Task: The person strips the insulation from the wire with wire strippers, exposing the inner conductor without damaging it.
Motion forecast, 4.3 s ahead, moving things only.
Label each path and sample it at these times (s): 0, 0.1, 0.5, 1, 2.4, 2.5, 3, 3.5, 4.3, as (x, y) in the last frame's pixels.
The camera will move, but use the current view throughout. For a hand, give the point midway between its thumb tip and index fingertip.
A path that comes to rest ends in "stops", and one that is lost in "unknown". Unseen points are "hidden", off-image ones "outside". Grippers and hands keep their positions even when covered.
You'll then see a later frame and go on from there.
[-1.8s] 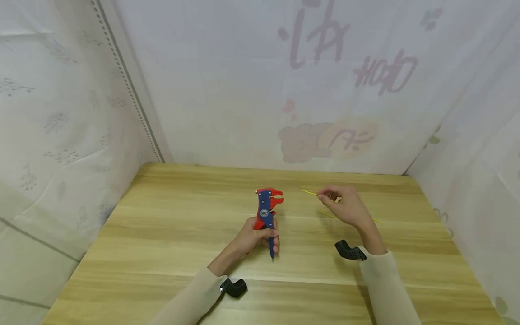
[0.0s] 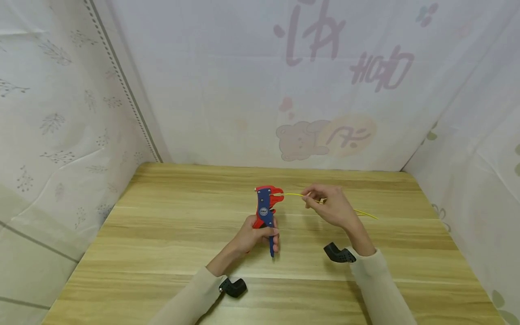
red and blue wire stripper: (265, 211) (265, 212) (265, 212) (264, 213) (259, 209) (259, 209) (253, 207) (239, 207) (223, 210)
thin yellow wire: (323, 200) (323, 201) (320, 202) (318, 202) (318, 202) (319, 202) (332, 197) (340, 194) (351, 196)
left hand: (272, 231) (272, 232) (273, 233) (270, 233) (267, 229) (267, 228) (261, 225) (247, 223) (227, 223)
right hand: (297, 199) (296, 199) (294, 201) (292, 202) (293, 202) (294, 201) (308, 194) (318, 190) (332, 191)

